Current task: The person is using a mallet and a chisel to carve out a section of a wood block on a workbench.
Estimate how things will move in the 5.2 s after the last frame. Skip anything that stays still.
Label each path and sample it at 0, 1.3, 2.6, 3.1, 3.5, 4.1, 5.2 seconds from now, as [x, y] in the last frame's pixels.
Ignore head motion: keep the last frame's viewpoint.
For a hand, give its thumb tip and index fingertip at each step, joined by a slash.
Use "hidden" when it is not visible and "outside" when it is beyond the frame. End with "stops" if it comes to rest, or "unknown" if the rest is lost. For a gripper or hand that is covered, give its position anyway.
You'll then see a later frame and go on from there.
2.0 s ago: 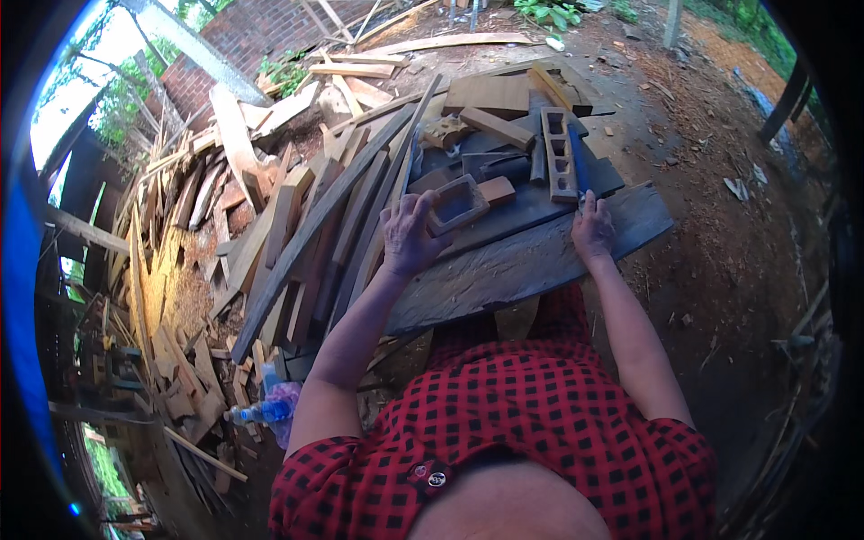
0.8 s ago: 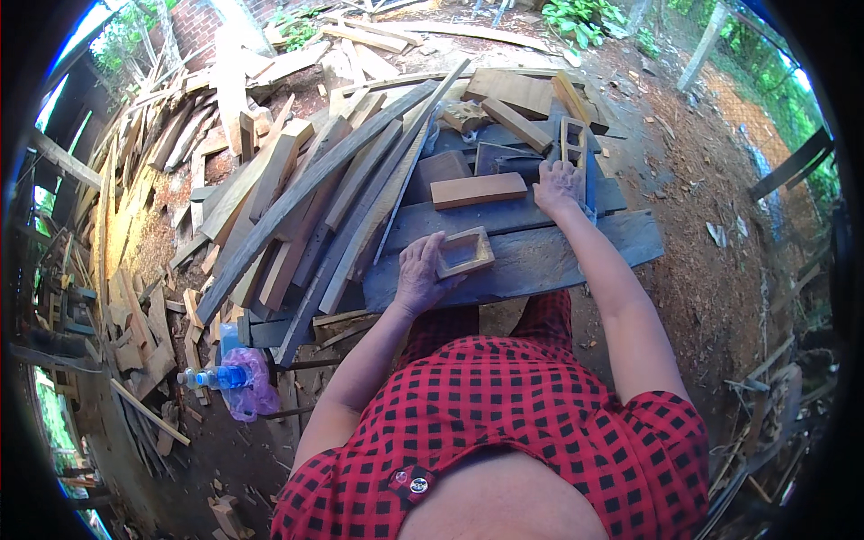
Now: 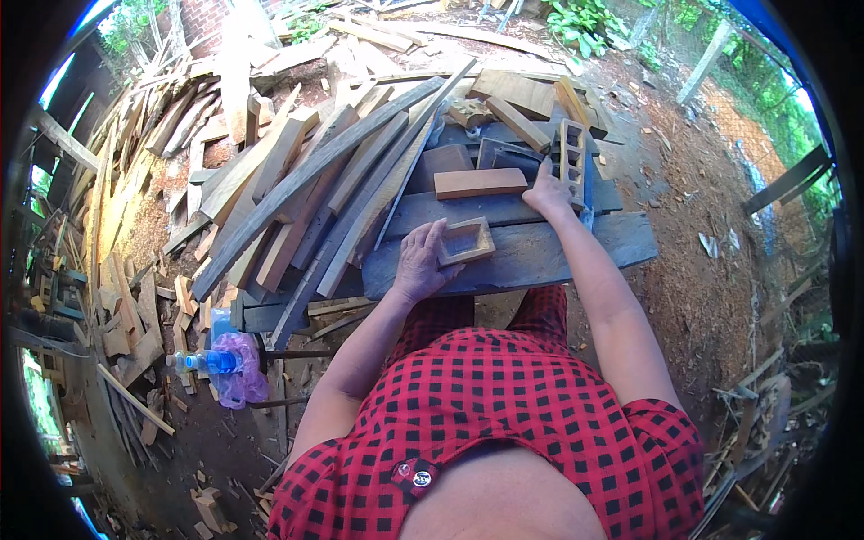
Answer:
chisel with round wooden handle: [544, 171] [342, 221] [296, 187] [237, 431] [216, 423] [199, 402] [225, 363]
thick brown wood block (mallet): [277, 157] [277, 157] [277, 157] [277, 157] [277, 157] [280, 167] [404, 138]
smooth reddish rectangular wood block: [481, 182] [476, 183] [512, 195] [496, 183] [494, 178] hidden [494, 188]
left hand: [461, 267]/[442, 221] [371, 206]/[360, 200] [325, 195]/[312, 196] [261, 529]/outside [242, 531]/outside [225, 440]/[222, 391] [247, 395]/[249, 337]
right hand: [530, 192]/[548, 166] [502, 187]/[488, 166] [519, 219]/[530, 197] [499, 201]/[504, 206] [502, 203]/[506, 177] [286, 180]/[268, 165] [429, 114]/[445, 104]

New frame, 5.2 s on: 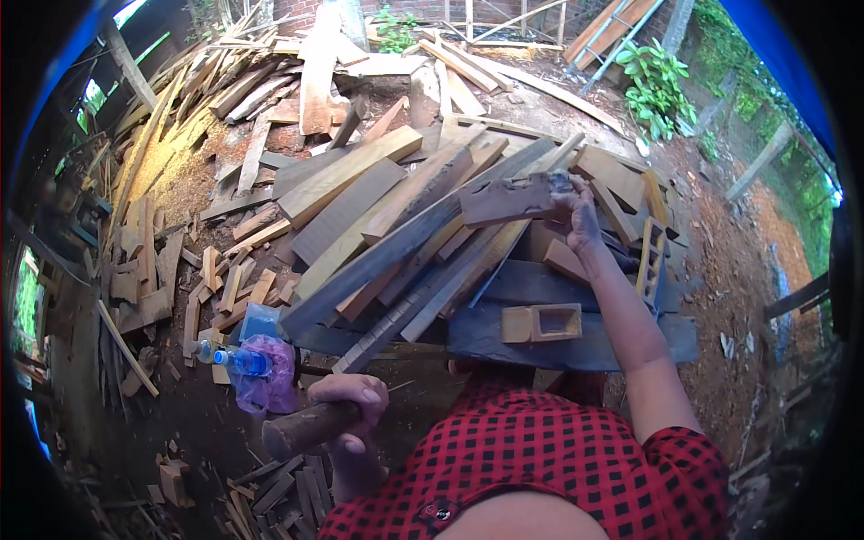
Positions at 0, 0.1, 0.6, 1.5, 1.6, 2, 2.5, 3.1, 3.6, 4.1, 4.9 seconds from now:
chisel with round wooden handle: [331, 418] [338, 424] [359, 421] [539, 283] [542, 285] [545, 280] [532, 294] [524, 288] [521, 291] [527, 293] [553, 296]
thick brown wood block (mallet): [516, 200] [521, 219] [518, 227] [686, 277] [675, 280] [707, 242] [596, 278] [589, 226] [581, 202] [618, 325] [617, 343]
left hand: [352, 455]/[364, 393] [362, 458]/[372, 394] [387, 443]/[394, 384] [572, 282]/[563, 280] [574, 286]/[564, 285] [574, 282]/[560, 285] [562, 281]/[548, 286] [552, 282]/[537, 285] [549, 282]/[536, 286] [550, 288]/[540, 282] [583, 292]/[572, 303]
right hand: [554, 188]/[563, 180] [553, 214]/[566, 207] [537, 257]/[535, 203] [673, 331]/[663, 279] [667, 332]/[668, 278] [677, 327]/[681, 248] [634, 328]/[626, 246] [620, 309]/[618, 221] [600, 314]/[603, 219] [619, 366]/[630, 314] [615, 375]/[628, 335]

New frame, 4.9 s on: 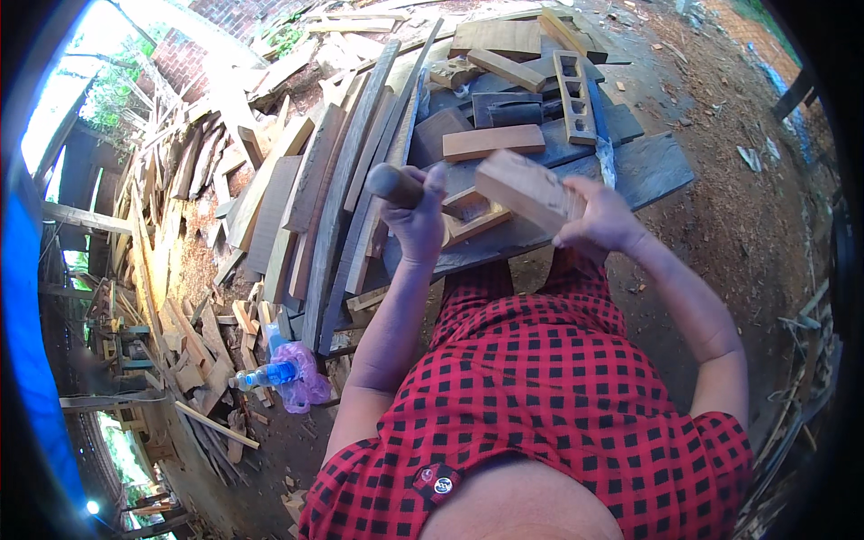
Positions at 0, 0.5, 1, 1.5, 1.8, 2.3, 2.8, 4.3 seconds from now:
chisel with round wooden handle: [406, 192] [410, 190] [406, 190] [414, 192] [410, 195] [400, 200] [392, 207] [390, 207]
thick brown wood block (mallet): [536, 200] [391, 138] [309, 118] [247, 80] [299, 136] [234, 131] [268, 152] [249, 170]
left hand: [442, 169]/[432, 187] [440, 169]/[432, 177] [436, 174]/[430, 188] [445, 175]/[438, 187] [437, 178]/[433, 186] [424, 180]/[414, 182] [413, 182]/[403, 182] [411, 185]/[398, 186]
right hand: [553, 238]/[560, 184] [459, 177]/[427, 103] [412, 160]/[395, 99] [388, 180]/[358, 109] [413, 177]/[389, 117] [381, 189]/[340, 104] [375, 213]/[337, 129] [359, 209]/[328, 146]

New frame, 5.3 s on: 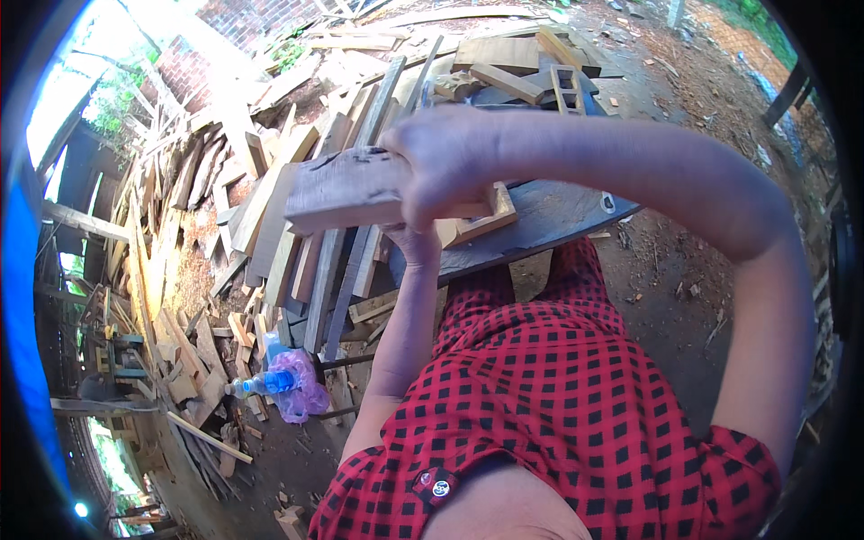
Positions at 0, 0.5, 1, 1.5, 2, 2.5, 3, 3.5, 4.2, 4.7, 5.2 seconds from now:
chisel with round wooden handle: [400, 225] [414, 209] [408, 208] [416, 211] [404, 219] [399, 197] [474, 154] [525, 154] [554, 194] stops
thick brown wood block (mallet): [367, 189] [321, 191] [277, 171] [285, 183] [374, 180] [570, 215] [552, 232] [552, 234] [698, 187] [727, 190] [730, 198]
left hand: [415, 183]/[405, 184] [416, 182]/[405, 189] [419, 186]/[413, 191] [416, 181]/[408, 186] [410, 186]/[400, 185] [413, 169]/[405, 182] [504, 152]/[488, 152] [554, 168]/[536, 154] [570, 200]/[560, 185] stops
right hand: [415, 215]/[404, 169] [388, 207]/[377, 169] [369, 190]/[341, 140] [358, 213]/[324, 151] [443, 211]/[405, 142] [578, 253]/[593, 203] [558, 271]/[571, 224] [556, 271]/[571, 226] [686, 226]/[687, 195] [710, 241]/[699, 198] [699, 235]/[689, 200]

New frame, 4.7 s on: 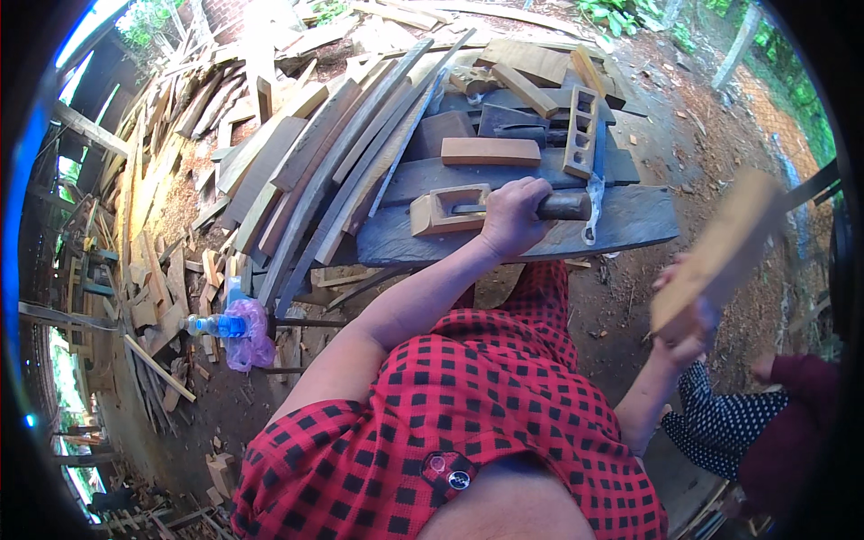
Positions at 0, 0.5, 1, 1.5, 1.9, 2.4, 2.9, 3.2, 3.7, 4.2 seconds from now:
chisel with round wooden handle: [536, 207] [533, 207] [526, 201] [391, 147] [368, 162] stops
thick brown wood block (mallet): [715, 256] [717, 265] [676, 257] [620, 270] [614, 264] [526, 225] [337, 165] [214, 142] [269, 123] [296, 126]
left hand: [551, 218]/[545, 200] [547, 218]/[542, 202] [542, 214]/[535, 195] [418, 125]/[405, 136] [389, 138]/[382, 148] [384, 137]/[376, 149] stops
right hand: [682, 302]/[684, 255] [673, 293]/[674, 255] [632, 282]/[646, 240] [615, 294]/[620, 277] [609, 291]/[615, 273] [454, 87]/[479, 11] [343, 172]/[357, 136] [266, 148]/[293, 112] [233, 166]/[249, 94] [331, 148]/[340, 104]

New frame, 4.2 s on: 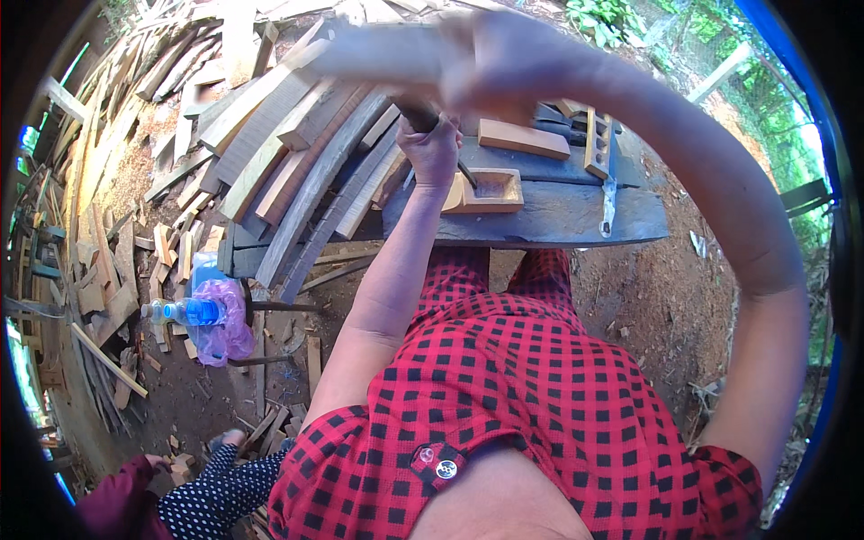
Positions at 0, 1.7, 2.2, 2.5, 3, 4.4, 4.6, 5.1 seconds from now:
chisel with round wooden handle: [428, 124] [429, 125] [428, 121] [429, 124] [427, 123] [568, 206] [569, 202] [573, 199]
thick brown wood block (mallet): [405, 61] [420, 81] [408, 21] [439, 86] [540, 226] [546, 269] [551, 263] [557, 254]
left hand: [453, 102]/[442, 115] [455, 102]/[442, 114] [457, 102]/[442, 116] [454, 106]/[441, 113] [452, 97]/[440, 111] [574, 222]/[582, 194] [580, 220]/[581, 194] [584, 216]/[583, 198]
right hand: [462, 97]/[457, 55] [446, 98]/[445, 60] [453, 63]/[461, 19] [481, 121]/[475, 72] [542, 253]/[552, 224] [540, 259]/[541, 228] [545, 259]/[544, 230] [551, 248]/[550, 225]

